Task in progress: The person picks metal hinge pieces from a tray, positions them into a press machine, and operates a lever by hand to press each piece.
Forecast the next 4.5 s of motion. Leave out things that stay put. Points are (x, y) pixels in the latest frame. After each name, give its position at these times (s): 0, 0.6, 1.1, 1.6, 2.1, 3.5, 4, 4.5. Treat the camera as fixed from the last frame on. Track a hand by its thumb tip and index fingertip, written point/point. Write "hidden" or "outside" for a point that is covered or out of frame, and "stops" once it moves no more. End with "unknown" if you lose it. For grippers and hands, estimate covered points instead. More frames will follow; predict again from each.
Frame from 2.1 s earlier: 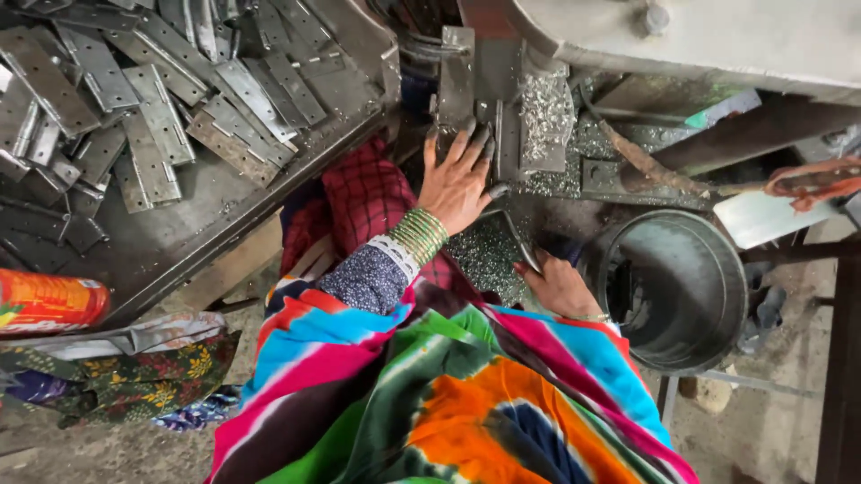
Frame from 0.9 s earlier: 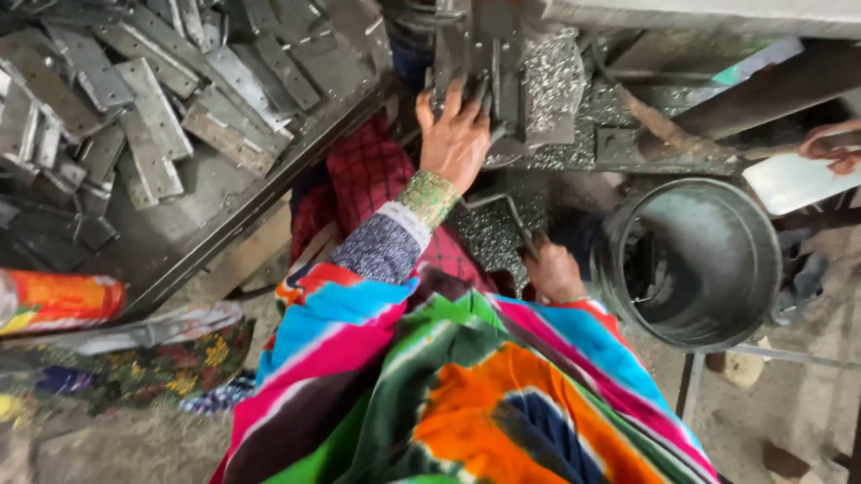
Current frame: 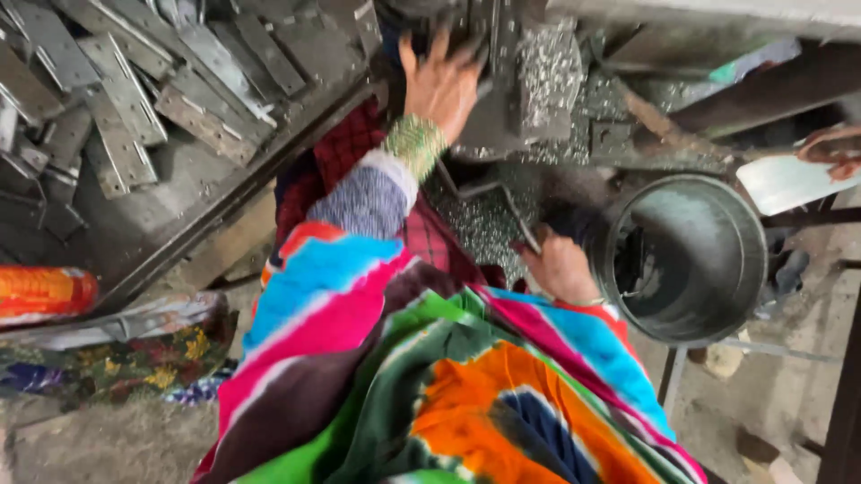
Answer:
steel hinge: (265, 56) (265, 56) (265, 56) (263, 71) (504, 166) (490, 92) (492, 77) (500, 48)
left hand: (490, 93)/(484, 55) (414, 126)/(425, 97) (278, 74)/(249, 11) (259, 69)/(243, 44) (505, 212)/(502, 197) (486, 130)/(479, 99) (487, 119)/(478, 100) (503, 89)/(490, 60)
right hand: (523, 257)/(533, 238) (515, 247)/(528, 238) (517, 247)/(523, 230) (515, 232)/(525, 221) (523, 241)/(529, 225) (516, 241)/(535, 229) (514, 240)/(529, 235) (513, 240)/(527, 234)

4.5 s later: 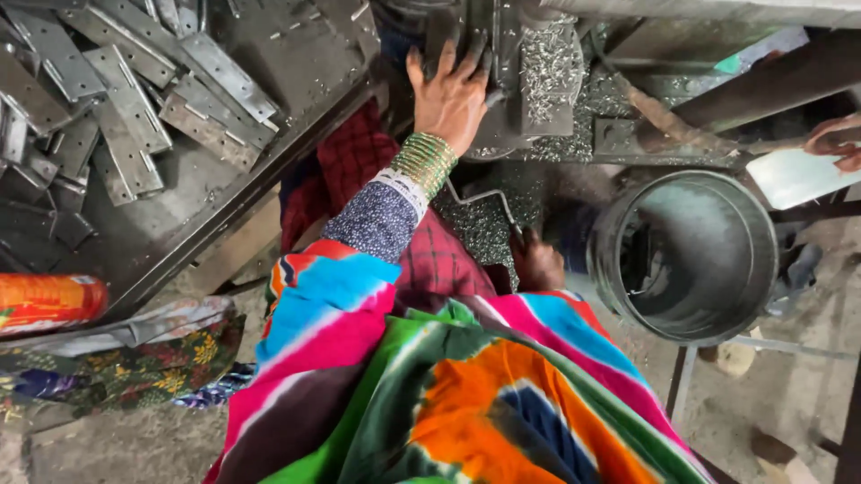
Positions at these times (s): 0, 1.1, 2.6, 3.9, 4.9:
steel hinge: (492, 54) (500, 153) (488, 116) (489, 53) (469, 26)
steel hinge: (231, 77) (231, 77) (231, 77) (231, 77) (198, 82)
left hand: (497, 94)/(483, 66) (472, 168)/(485, 144) (488, 164)/(468, 145) (489, 87)/(470, 74) (270, 114)/(217, 80)
right hand: (512, 242)/(526, 236) (520, 255)/(533, 245) (509, 258)/(519, 247) (522, 261)/(537, 246) (510, 244)/(524, 238)

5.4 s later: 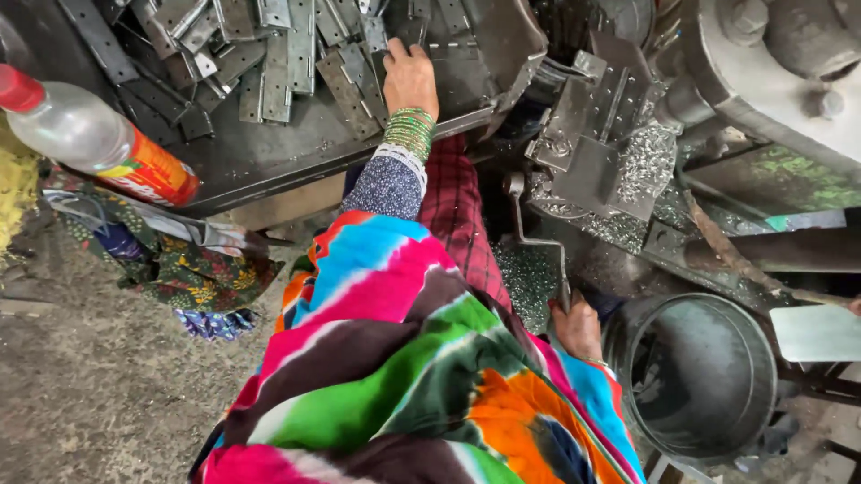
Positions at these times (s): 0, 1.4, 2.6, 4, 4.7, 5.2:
bent metal lever handle: (560, 246) (575, 260) (566, 263) (573, 273) (568, 276) (569, 260)
steel hinge: (379, 40) (609, 181) (609, 170) (599, 229) (607, 209) (607, 188)
left hand: (417, 71)/(412, 55) (588, 225)/(608, 203) (594, 201)/(596, 170) (571, 232)/(591, 218) (589, 243)/(605, 224) (587, 237)/(587, 195)
right hand: (552, 301)/(567, 298) (570, 319)/(584, 317) (566, 323)/(580, 316) (568, 324)/(580, 312) (566, 318)/(578, 309) (563, 319)/(577, 317)

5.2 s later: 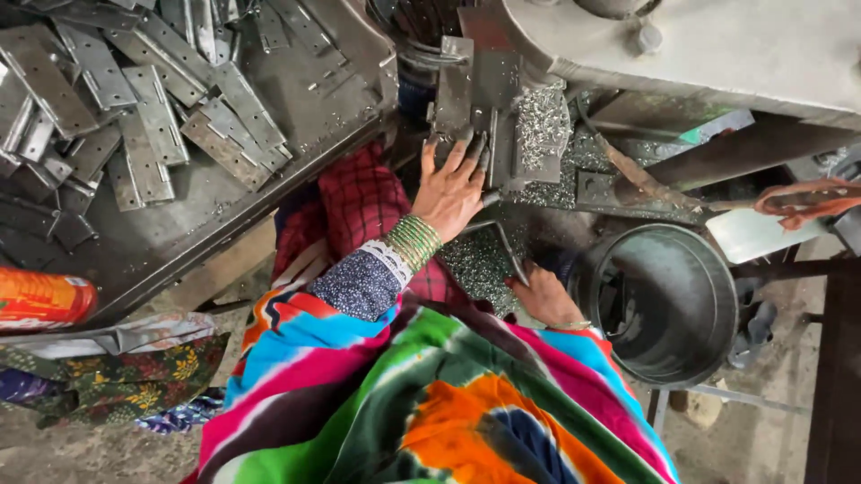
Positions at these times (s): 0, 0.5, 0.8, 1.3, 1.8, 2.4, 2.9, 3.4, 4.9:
bent metal lever handle: (496, 225) (494, 232) (491, 232) (492, 241) (488, 237) (489, 242) (496, 227) (492, 223) (502, 237)
steel hinge: (491, 148) (490, 142) (488, 134) (493, 138) (494, 109) (485, 90) (484, 85) (484, 85) hidden
steel hinge: (252, 110) (252, 110) (252, 110) (252, 110) (252, 110) (252, 110) (211, 118) (221, 94) (490, 165)
left hand: (493, 199)/(479, 160) (482, 177)/(475, 154) (475, 170)/(472, 155) (481, 172)/(479, 149) (488, 155)/(482, 130) (473, 115)/(474, 92) (257, 129)/(193, 88) (268, 110)/(234, 82) (502, 213)/(500, 171)

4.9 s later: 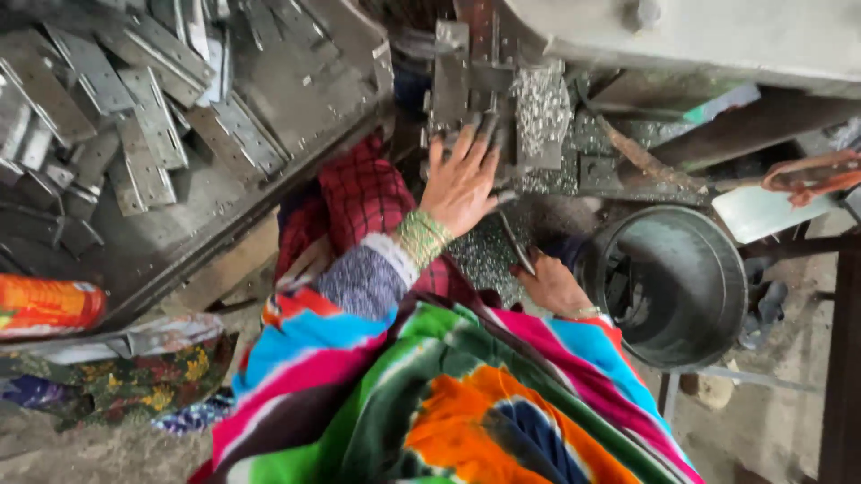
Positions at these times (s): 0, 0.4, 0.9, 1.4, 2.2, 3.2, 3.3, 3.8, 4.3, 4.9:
steel hinge: (487, 141) (486, 132) (482, 112) (484, 110) (486, 107) (491, 90) (490, 82) (489, 71) (492, 171) (490, 118)
left hand: (501, 192)/(498, 148) (476, 178)/(471, 157) (471, 154)/(466, 146) (475, 160)/(469, 160) (478, 155)/(471, 157) (485, 128)/(475, 123) (483, 124)/(477, 113) (477, 103)/(473, 89) (471, 175)/(490, 146) (471, 141)/(465, 121)

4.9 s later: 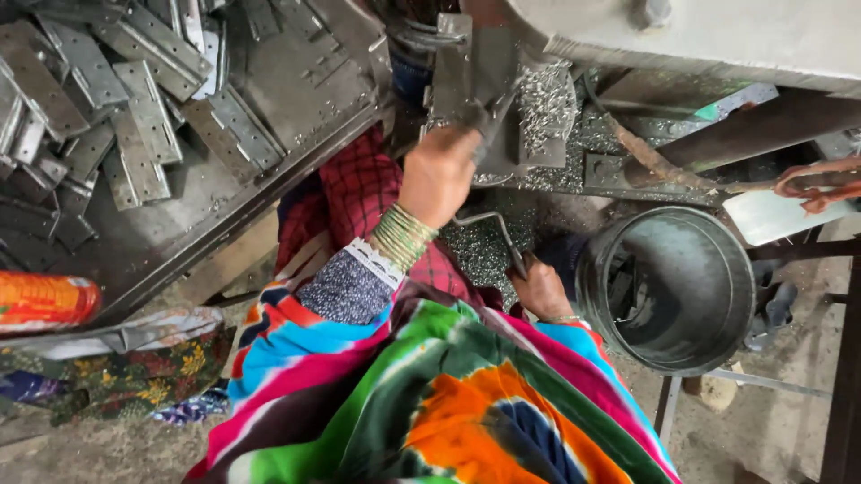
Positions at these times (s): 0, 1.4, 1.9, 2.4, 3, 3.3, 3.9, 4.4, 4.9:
steel hinge: (494, 118) (489, 110) (491, 95) (497, 80) (486, 59) stops
steel hinge: (237, 133) (237, 133) (237, 133) (237, 133) (237, 133) (231, 132) (226, 128) (418, 132) (491, 137)
left hand: (474, 141)/(469, 121) (478, 152)/(471, 135) (490, 145)/(482, 117) (484, 121)/(486, 93) (450, 138)/(465, 112) (234, 159)/(211, 135) (209, 145)/(190, 143) (377, 143)/(369, 123) (489, 190)/(493, 176)

